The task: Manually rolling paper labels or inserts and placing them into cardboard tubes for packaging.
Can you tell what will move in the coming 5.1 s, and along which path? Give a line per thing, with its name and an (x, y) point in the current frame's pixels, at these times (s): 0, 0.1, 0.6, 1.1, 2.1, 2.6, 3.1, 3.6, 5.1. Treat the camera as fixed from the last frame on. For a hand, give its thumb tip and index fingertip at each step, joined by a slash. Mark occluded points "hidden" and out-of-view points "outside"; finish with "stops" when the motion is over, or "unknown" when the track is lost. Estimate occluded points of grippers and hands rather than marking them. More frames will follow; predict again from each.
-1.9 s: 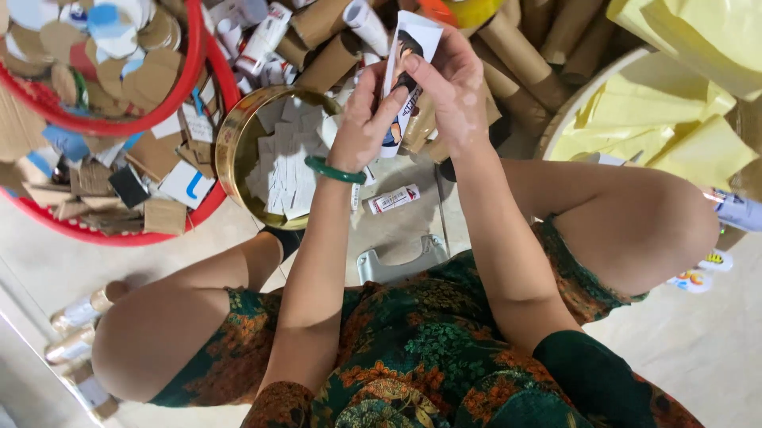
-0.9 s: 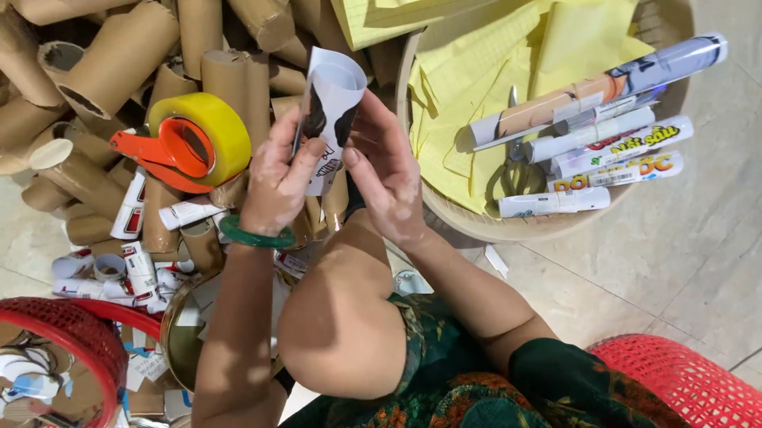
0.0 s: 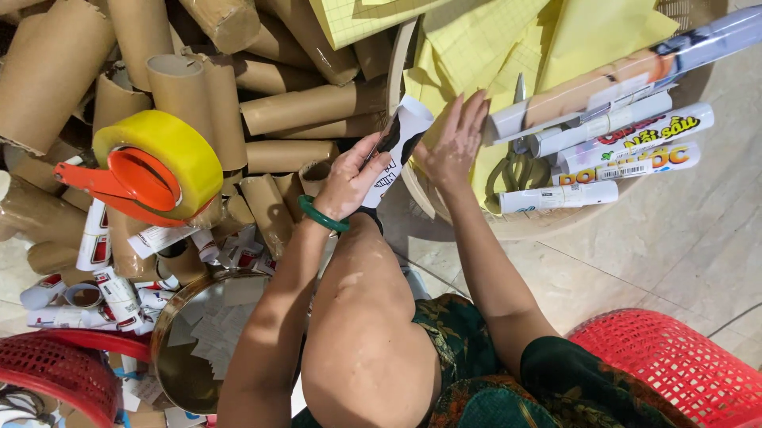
curled white cartoon sticker: (395, 152) (397, 151) (409, 160) (398, 146) (380, 136) (380, 132) (376, 129) (384, 138) (435, 148)
bunch of yellow backing sheets: (482, 53) (482, 53) (473, 35) (482, 35) (515, 34) (514, 31) (509, 63) stops
left hand: (387, 158)/(385, 135) (387, 158)/(384, 136) (400, 165)/(400, 146) (387, 147)/(397, 143) (366, 135)/(383, 128) (368, 129)/(384, 127) (364, 127)/(382, 124) (372, 135)/(387, 133) (422, 142)/(434, 124)
right hand: (421, 145)/(463, 93) (428, 131)/(473, 78) (442, 105)/(459, 61) (428, 94)/(444, 73) (489, 93)/(512, 67) (436, 112)/(468, 81) (431, 148)/(427, 131) (415, 140)/(421, 108) (447, 147)/(480, 115)

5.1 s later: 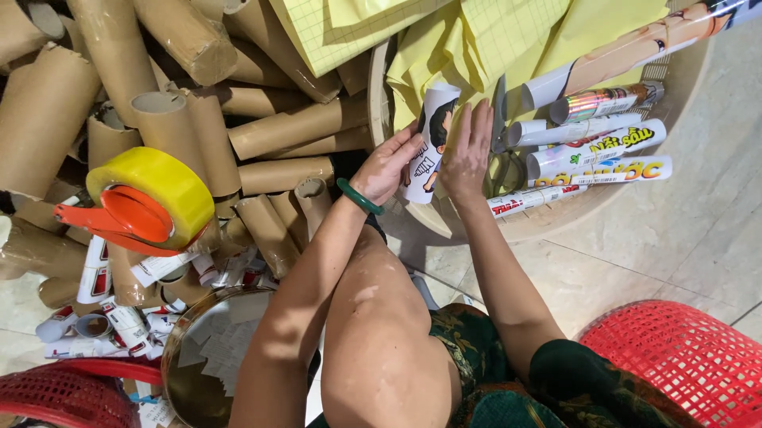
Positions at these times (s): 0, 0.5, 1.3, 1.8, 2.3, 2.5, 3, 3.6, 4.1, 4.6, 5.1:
curled white cartoon sticker: (431, 143) (427, 134) (375, 143) (394, 114) (24, 192) (356, 166) (420, 164) (81, 231) (109, 232) (126, 245) (124, 266)
yellow gridded backing sheet: hidden hidden hidden hidden (430, 50) (430, 50) (486, 18) outside outside (150, 221) (150, 221)
bunch of yellow backing sheets: (494, 48) (524, 49) (428, 32) (336, 30) (98, 78) outside stops
small dark red printed card: hidden hidden hidden hidden (448, 91) (450, 104) hidden hidden outside outside (72, 105)
left hand: (417, 139)/(428, 119) (411, 134)/(426, 126) (356, 154)/(374, 109) (381, 124)/(378, 112) (68, 219)/(64, 199) (328, 189)/(331, 171) (407, 165)/(419, 155) (26, 238)/(21, 207) (89, 242)/(93, 219) (114, 257)/(112, 238) (113, 276)/(114, 260)
right hand: (445, 141)/(472, 105) (514, 102)/(515, 89) (364, 163)/(369, 134) (449, 105)/(411, 91) (435, 127)/(476, 86) (439, 117)/(474, 85) (462, 108)/(463, 101) (18, 155)/outside (90, 105)/outside (104, 110)/(9, 144) (136, 78)/(42, 38)

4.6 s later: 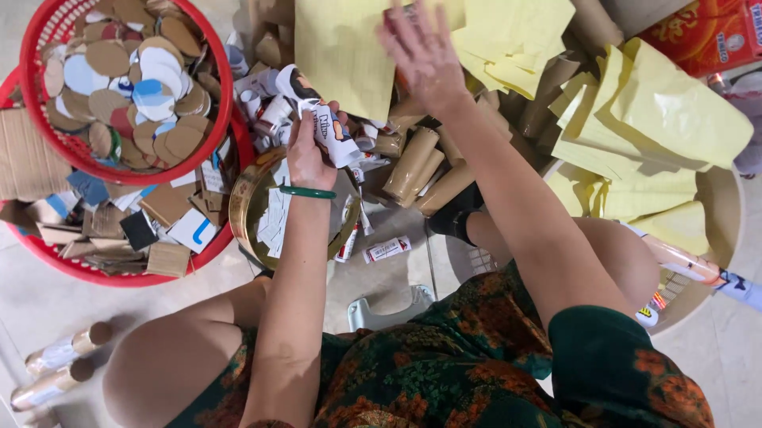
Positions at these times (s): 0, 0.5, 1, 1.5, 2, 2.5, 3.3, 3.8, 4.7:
curled white cartoon sticker: (319, 115) (298, 123) (332, 122) (352, 113) (316, 115) (279, 131) (283, 123) (291, 126) (284, 111)
yellow gridded backing sheet: (345, 53) (345, 53) (345, 53) (345, 53) (345, 53) (345, 53) (345, 53) (345, 53) (344, 100)
small dark red printed card: (399, 20) (414, 45) (491, 25) stops
left hand: (305, 113)/(318, 103) (285, 120)/(297, 114) (321, 119)/(332, 115) (358, 132)/(356, 112) (314, 116)/(318, 109) (269, 136)/(286, 135) (283, 132)/(273, 123) (293, 138)/(278, 125) (278, 121)/(263, 103)
right hand: (412, 60)/(383, 23) (423, 66)/(430, 15) (380, 93)/(383, 31) (333, 105)/(341, 53) (351, 83)/(358, 60) (297, 71)/(283, 43) (250, 84)/(252, 96) (267, 93)/(268, 84) (366, 156)/(356, 147)

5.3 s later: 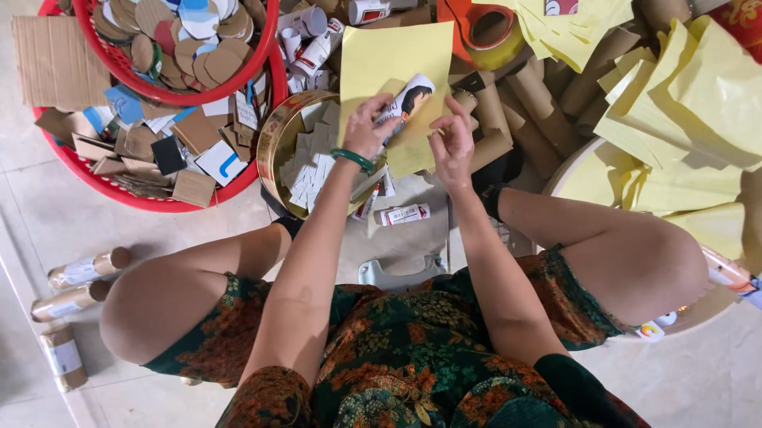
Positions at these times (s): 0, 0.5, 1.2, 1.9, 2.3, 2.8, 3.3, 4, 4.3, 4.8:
curled white cartoon sticker: (402, 107) (418, 120) (413, 117) (384, 102) (401, 104) (413, 95) (403, 101) (418, 102) (415, 110) (446, 114)
yellow gridded backing sheet: (399, 89) (416, 131) (408, 121) (406, 97) (395, 90) (396, 80) (413, 93) (401, 93) (396, 91) (411, 91)
left hand: (400, 120)/(390, 94) (405, 121)/(410, 114) (399, 124)/(397, 109) (401, 115)/(379, 90) (397, 109)/(388, 83) (409, 114)/(408, 99) (401, 105)/(400, 102) (401, 109)/(398, 92) (400, 108)/(403, 96) (406, 113)/(401, 87)
right hand: (432, 132)/(434, 126) (433, 125)/(419, 120) (434, 122)/(424, 116) (442, 114)/(434, 104) (447, 118)/(422, 100) (424, 120)/(439, 79) (454, 112)/(463, 88) (423, 119)/(433, 90) (432, 118)/(434, 96) (442, 112)/(445, 95)

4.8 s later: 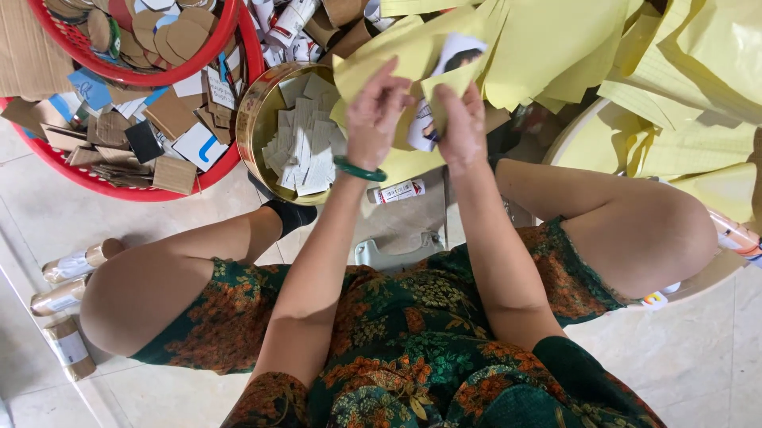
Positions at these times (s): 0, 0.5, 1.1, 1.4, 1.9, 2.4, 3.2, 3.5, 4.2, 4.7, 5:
curled white cartoon sticker: (444, 90) (412, 111) hidden hidden hidden hidden hidden hidden hidden hidden hidden
yellow gridded backing sheet: (405, 65) (359, 79) (364, 81) (351, 79) (335, 79) (319, 82) (313, 92) (299, 86) (287, 90) (209, 72) (239, 73)
yellow gridded backing sheet: (403, 49) (403, 49) (403, 49) (403, 49) (403, 49) (403, 49) (403, 49) (403, 49) (402, 19) (392, 37) (392, 37)
creased yellow backing sheet: hidden hidden (417, 125) (417, 125) (417, 125) (417, 125) (417, 125) (417, 125) (393, 140) (361, 142) (381, 178)
left hand: (400, 91)/(393, 62) (401, 112)/(399, 90) (364, 101)/(369, 89) (376, 101)/(367, 87) (371, 90)/(360, 78) (359, 83)/(339, 77) (335, 84)/(332, 78) (334, 81)/(326, 79) (328, 88)/(312, 86) (275, 70)/(248, 56) (295, 78)/(271, 65)
right hand: (439, 89)/(443, 69) (405, 115)/(406, 89) (387, 115)/(391, 99) (380, 123)/(375, 101) (377, 127)/(378, 100) (370, 132)/(378, 101) (380, 132)/(392, 131) (376, 126)/(377, 121) (411, 104)/(436, 58) (374, 120)/(373, 102) (376, 138)/(365, 120)

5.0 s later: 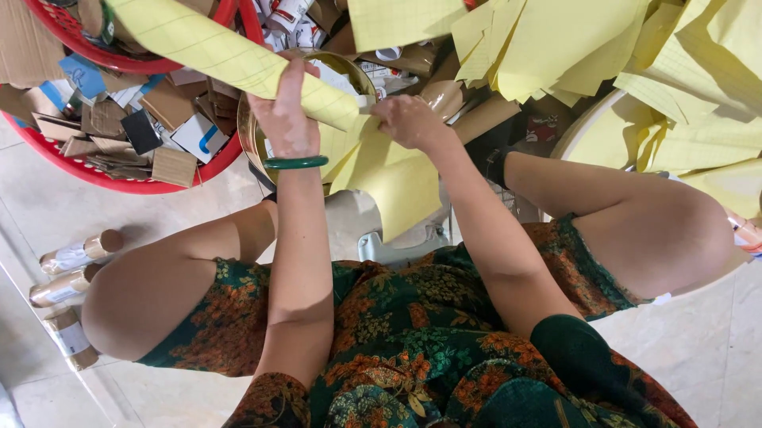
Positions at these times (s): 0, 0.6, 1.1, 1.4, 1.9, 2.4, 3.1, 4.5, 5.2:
yellow gridded backing sheet: (238, 59) (307, 72) (291, 70) (283, 74) (270, 76) (264, 77) (246, 73) (261, 53) (276, 64)
creased yellow backing sheet: (387, 172) (382, 172) (391, 190) stops
brown cardboard tube: (441, 100) (441, 100) (441, 100) (441, 100) (441, 100) (441, 100) (441, 100) (409, 79) (402, 84)
left hand: (298, 66)/(272, 51) (351, 85)/(333, 73) (336, 80)/(316, 68) (328, 81)/(308, 69) (317, 77)/(295, 70) (311, 77)/(290, 67) (294, 68)/(272, 62) (304, 52)/(299, 40) (304, 53)/(306, 45)
right hand: (381, 129)/(369, 110) (405, 107)/(411, 91) (420, 126)/(415, 130) (414, 61)/(413, 39) outside (422, 100)/(411, 100) (389, 133)/(370, 129) (393, 100)/(408, 47) (392, 101)/(408, 52)

